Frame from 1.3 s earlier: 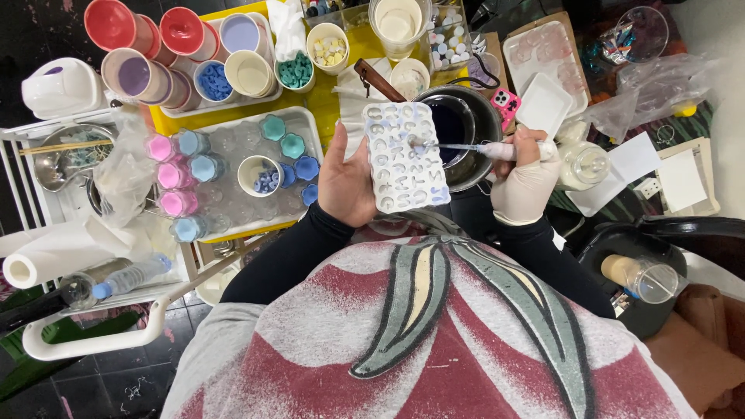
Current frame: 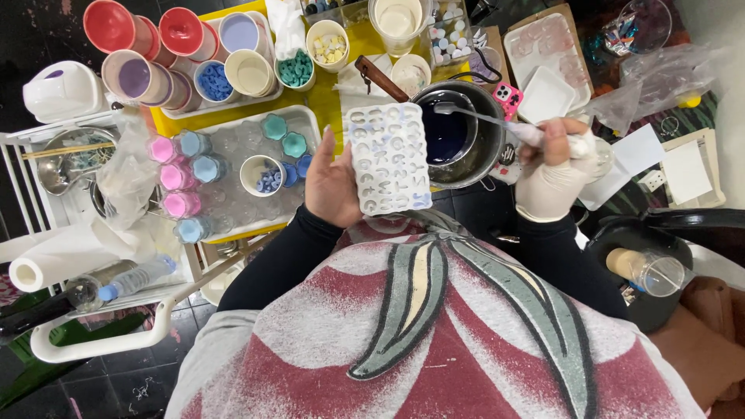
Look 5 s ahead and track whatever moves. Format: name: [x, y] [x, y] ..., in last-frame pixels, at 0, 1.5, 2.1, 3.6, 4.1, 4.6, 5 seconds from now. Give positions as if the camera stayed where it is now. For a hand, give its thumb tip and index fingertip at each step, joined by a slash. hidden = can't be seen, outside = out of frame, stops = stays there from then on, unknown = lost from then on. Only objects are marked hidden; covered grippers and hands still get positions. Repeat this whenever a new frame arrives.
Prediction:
white silicone alphabet mold: [390, 158] [406, 166] [404, 161] [404, 156] [415, 141] [421, 143] [423, 146]
metal spoon with white wrapped handle: [512, 127] [501, 140] [484, 150] [522, 125] [473, 136] [457, 153] [456, 157]
left hand: [324, 130]/[383, 123] [340, 131]/[400, 126] [341, 126]/[403, 121] [342, 127]/[404, 122] [358, 126]/[411, 110] [364, 126]/[418, 110] [370, 126]/[422, 112]
right hand: [559, 126]/[552, 128] [547, 129]/[539, 139] [527, 140]/[520, 147] [573, 116]/[565, 120] [496, 151]/[499, 144] [477, 169]/[479, 167] [478, 173]/[483, 174]

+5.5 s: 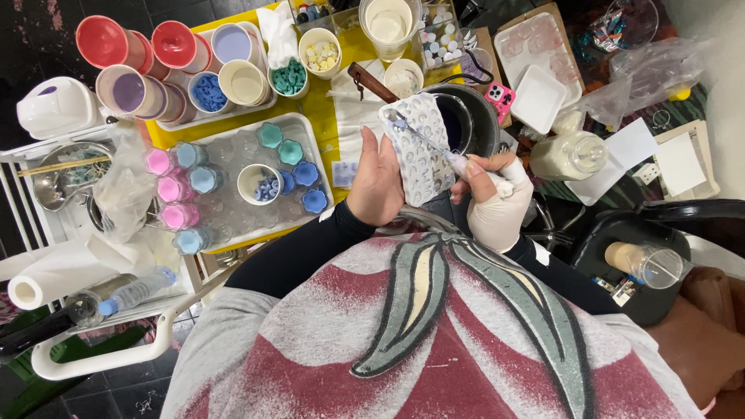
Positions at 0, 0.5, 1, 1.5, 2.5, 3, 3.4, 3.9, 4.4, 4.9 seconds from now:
white silicone alphabet mold: [419, 149] [419, 149] [417, 150] [418, 157] [416, 185] [410, 192] [405, 197] stops
metal spoon with white wrapped handle: [449, 156] [450, 154] [454, 146] [466, 147] [497, 141] [500, 134] [479, 140] [460, 176] [468, 159] [478, 141]
left hand: [362, 127]/[418, 114] [358, 125]/[417, 111] [352, 120]/[418, 109] [350, 104]/[430, 112] [432, 187]/[445, 141] [427, 196]/[444, 152] [419, 199]/[442, 173] [422, 199]/[441, 184] [414, 201]/[438, 175] [412, 202]/[437, 174]
right hand: [475, 168]/[479, 168] [478, 162]/[478, 162] [485, 154]/[485, 152] [500, 151]/[500, 151] [523, 140]/[526, 139] [505, 148]/[509, 139] [495, 169]/[489, 154] [475, 209]/[475, 195] [496, 192]/[481, 178] [499, 174]/[488, 160]

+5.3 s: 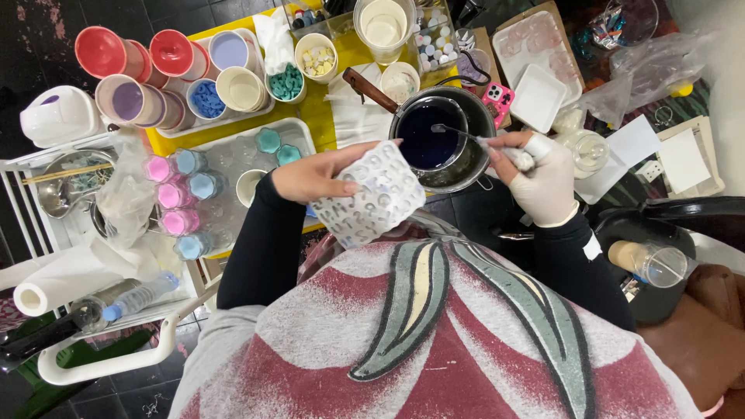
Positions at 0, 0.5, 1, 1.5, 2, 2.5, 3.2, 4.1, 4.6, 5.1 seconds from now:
white silicone alphabet mold: [369, 194] [365, 196] [362, 174] [390, 160] [408, 155] [409, 151] [409, 145] stops
metal spoon with white wrapped handle: [481, 141] [490, 142] [499, 134] [513, 129] [499, 136] [471, 146] [486, 138] [463, 154] [464, 162] [478, 156]
left hand: [358, 196]/[395, 147] [348, 195]/[378, 146] [337, 164]/[363, 141] [352, 153]/[388, 128] [353, 125]/[406, 119] [352, 122]/[407, 118] [356, 121]/[408, 112] [355, 120]/[409, 107] [354, 121]/[405, 105] [366, 135]/[403, 113]
right hand: [491, 153]/[491, 144] [503, 159]/[502, 149] [528, 140]/[526, 135] [550, 130]/[544, 128] [540, 150]/[538, 142] [505, 158]/[503, 156] [529, 143]/[522, 142] [503, 159]/[497, 156] [502, 175]/[499, 172] [518, 153]/[511, 158]

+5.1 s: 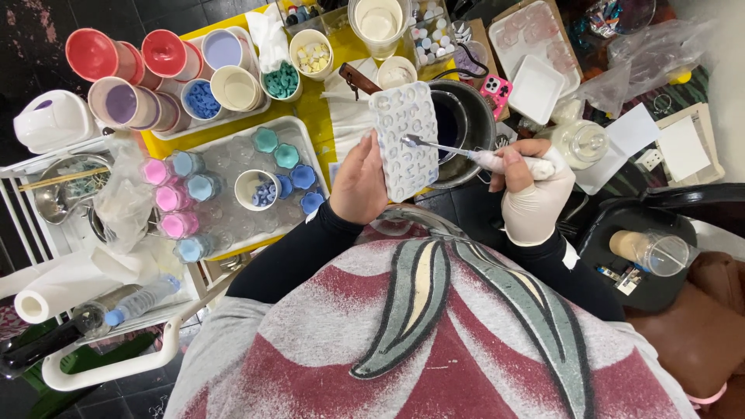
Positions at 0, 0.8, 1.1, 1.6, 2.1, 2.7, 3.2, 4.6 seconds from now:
white silicone alphabet mold: [406, 141] [407, 148] [412, 156] [411, 157] [401, 139] [396, 120] [398, 123] [390, 121]
metal spoon with white wrapped handle: [474, 155] [484, 148] [473, 157] [481, 150] [477, 162] [466, 156] [451, 153] [479, 148]
left hand: [362, 135]/[399, 113] [350, 135]/[402, 119] [360, 145]/[406, 126] [350, 140]/[407, 125] [324, 133]/[400, 114] [325, 162]/[373, 106] [322, 156]/[374, 112] [405, 158]/[378, 113]
right hand: [513, 152]/[506, 156] [534, 141]/[526, 142] [515, 150]/[508, 155] [526, 138]/[520, 142] [526, 146]/[520, 150] [510, 141]/[506, 148] [496, 137]/[490, 144] [524, 139]/[526, 138]

